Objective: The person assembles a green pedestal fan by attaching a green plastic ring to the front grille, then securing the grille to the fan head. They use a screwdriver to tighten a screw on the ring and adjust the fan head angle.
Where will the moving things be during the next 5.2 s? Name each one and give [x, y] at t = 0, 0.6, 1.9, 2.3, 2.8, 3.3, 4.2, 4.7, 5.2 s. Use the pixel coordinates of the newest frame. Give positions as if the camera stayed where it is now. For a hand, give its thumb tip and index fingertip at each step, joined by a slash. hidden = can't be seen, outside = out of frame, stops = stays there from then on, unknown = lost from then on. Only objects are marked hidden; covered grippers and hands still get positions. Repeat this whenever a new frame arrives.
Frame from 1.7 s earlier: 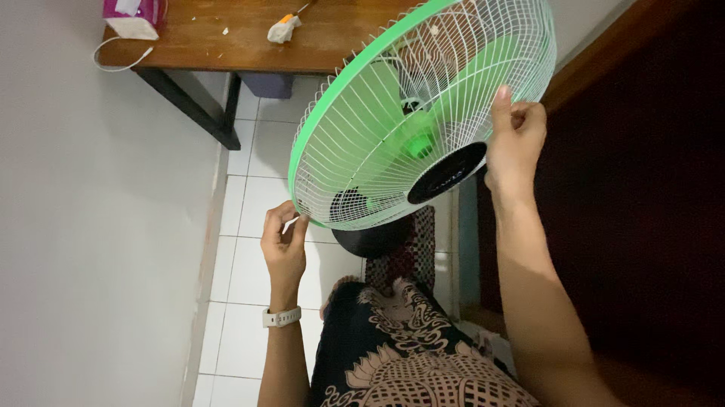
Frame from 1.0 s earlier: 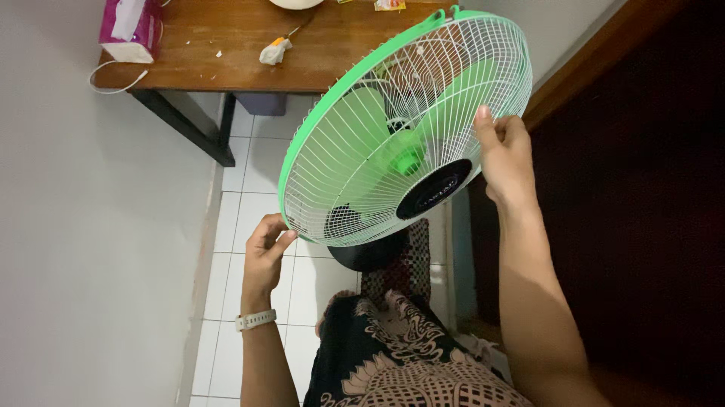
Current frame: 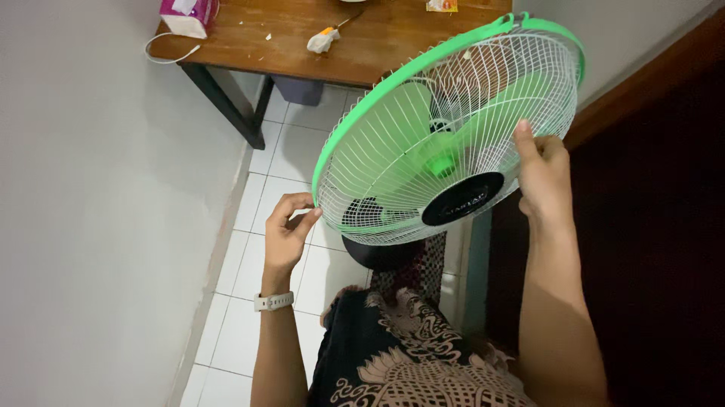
green pedestal fan with white grille: [444, 140] [439, 138] [433, 143] [429, 144] [434, 141] [425, 145] [422, 142] [416, 152] [402, 163]
green plastic ring: [372, 99] [373, 88] [357, 88] [352, 87] [365, 92] [360, 87] [360, 83] [379, 91] [369, 100]
left hand: [319, 211]/[316, 199] [318, 217]/[316, 204] [387, 233]/[385, 226] [388, 234]/[386, 227] [388, 234]/[385, 229] [394, 225]/[397, 216] [398, 228]/[425, 220] [408, 224]/[430, 214] [401, 229]/[415, 218]
right hand: [522, 118]/[520, 143] [518, 110]/[519, 130] [509, 106]/[512, 129] [507, 108]/[509, 131] [518, 121]/[519, 125] [504, 128]/[508, 132] [509, 129]/[512, 125] [541, 163]/[538, 160] [490, 178]/[482, 178]

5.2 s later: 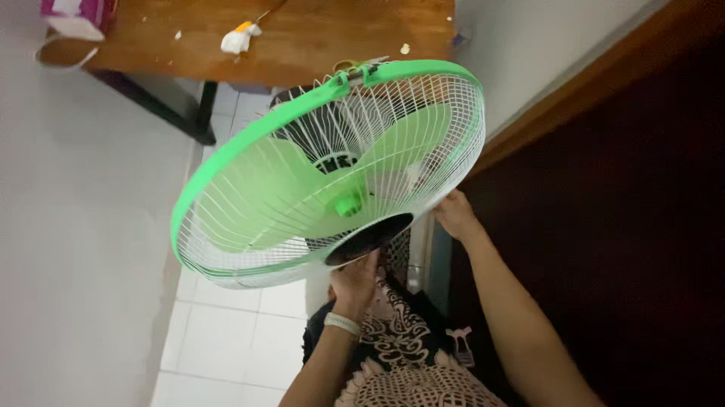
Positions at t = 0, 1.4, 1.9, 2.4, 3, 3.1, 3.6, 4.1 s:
green pedestal fan with white grille: [334, 179] [320, 176] [323, 167] [325, 166] [328, 161] [330, 167] [331, 164] [341, 161]
green plastic ring: [289, 111] [287, 95] [281, 72] [285, 70] [292, 63] [296, 78] [302, 74] [307, 77]
right hand: [431, 191]/[424, 189] [427, 198]/[423, 200] [428, 198]/[424, 199] [427, 200]/[423, 200] [427, 199]/[423, 193] [428, 201]/[422, 198] [427, 207]/[421, 202] [432, 197]/[425, 195]

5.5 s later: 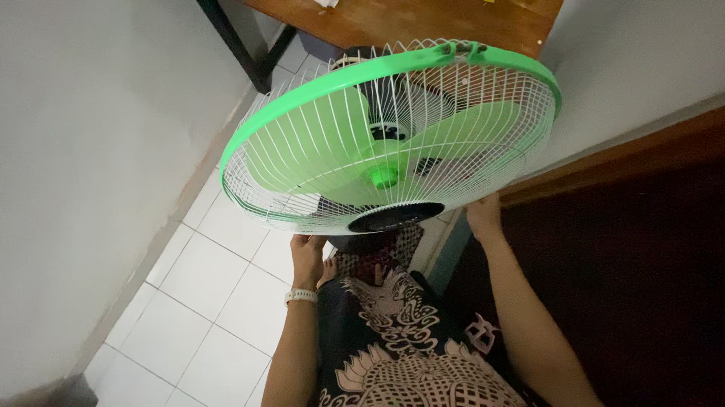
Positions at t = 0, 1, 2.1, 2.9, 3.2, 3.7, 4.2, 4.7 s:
green pedestal fan with white grille: [389, 147] [376, 151] [344, 152] [381, 115] stops
green plastic ring: [374, 70] [361, 73] [322, 64] [335, 66] stops
left hand: [322, 228]/[322, 221] [296, 153]/[295, 143] [509, 159]/[521, 131] [413, 170]/[422, 147] [159, 180]/[147, 171] [110, 221]/[106, 210] [140, 135]/[129, 110] [203, 25]/outside
right hand: [466, 189]/[464, 184] [531, 127]/[523, 114] [507, 143]/[505, 125] [469, 132]/[489, 92] [289, 166]/[285, 130] [158, 202]/[156, 168] [181, 111]/[192, 87] [266, 24]/[281, 19]

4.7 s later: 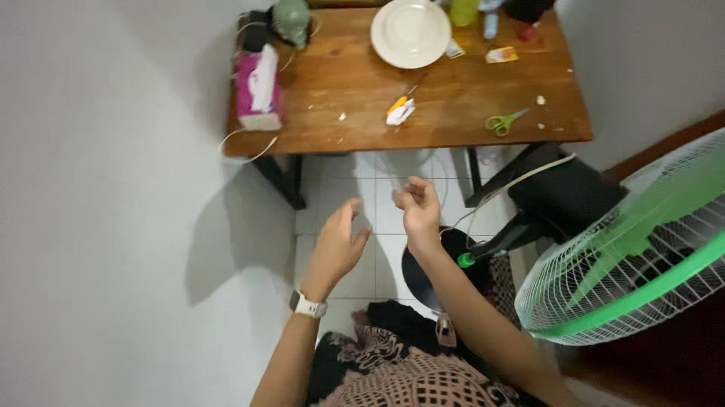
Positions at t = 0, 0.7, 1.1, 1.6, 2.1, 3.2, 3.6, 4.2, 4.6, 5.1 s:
green pedestal fan with white grille: [634, 243] [634, 243] [634, 243] [634, 243] [634, 243] [613, 263] [629, 256] [624, 264] [630, 268] [630, 261]
green plastic ring: [657, 286] [657, 286] [657, 286] [657, 286] [657, 286] [695, 265] [704, 266] [689, 273] [689, 272] [699, 270]
orange-handled screwdriver: [406, 96] [399, 101] [401, 104] [494, 108] [592, 288] [696, 282] [719, 278] [713, 292] outside [723, 284]
left hand: [369, 228]/[357, 199] [395, 119]/[391, 115] [398, 126]/[389, 121] [468, 139]/[476, 129] [524, 266]/[555, 265] outside outside outside outside outside
right hand: [401, 192]/[408, 180] [446, 159]/[444, 162] [439, 153]/[436, 159] [468, 150]/[479, 149] [539, 306]/[546, 304] [624, 318]/[663, 335] [637, 312]/[675, 331] [659, 349]/[690, 366] [651, 339]/[672, 364] [660, 335]/[698, 363]

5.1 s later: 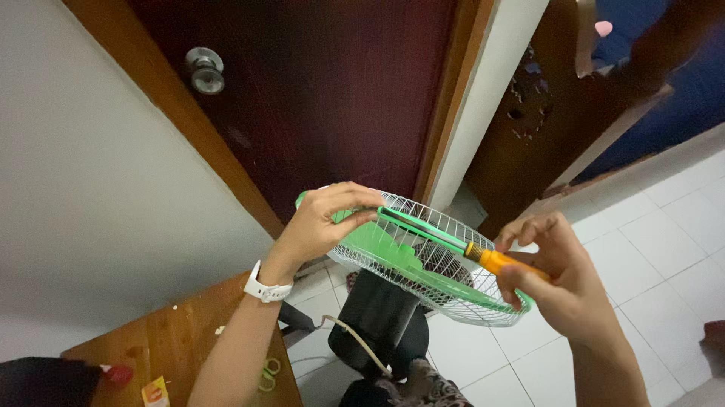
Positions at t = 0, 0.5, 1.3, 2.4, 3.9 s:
orange-handled screwdriver: [471, 251] [471, 232] [467, 229] [470, 225] [472, 232]
right hand: [509, 263]/[525, 240] [519, 249]/[518, 234] [544, 229]/[530, 246] [545, 231]/[545, 247] [556, 222]/[540, 263]

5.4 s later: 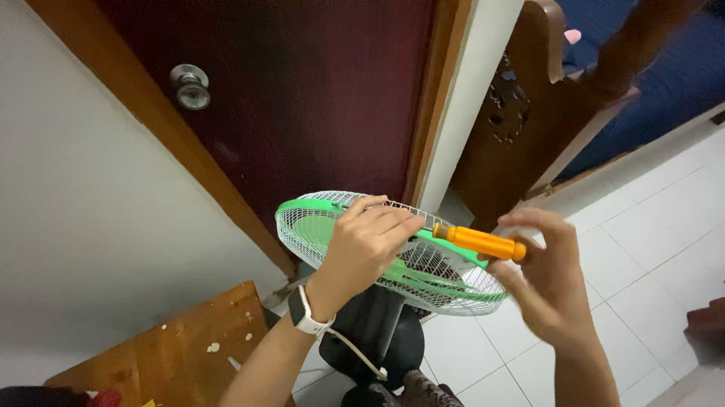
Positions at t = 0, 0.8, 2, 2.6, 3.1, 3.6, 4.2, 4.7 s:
green plastic ring: [425, 235] [402, 226] [403, 230] stops
orange-handled screwdriver: [439, 231] [453, 230] [454, 232] [455, 239] [464, 236] [457, 238] [458, 231] [454, 230]
left hand: [408, 234]/[422, 219] [361, 219]/[362, 204] [363, 226]/[364, 210] stops
right hand: [499, 262]/[509, 236] [532, 236]/[527, 250] [513, 250]/[520, 228] [534, 248]/[522, 276] [532, 243]/[536, 226] [512, 247]/[515, 259] [518, 242]/[520, 238] [527, 234]/[511, 231]

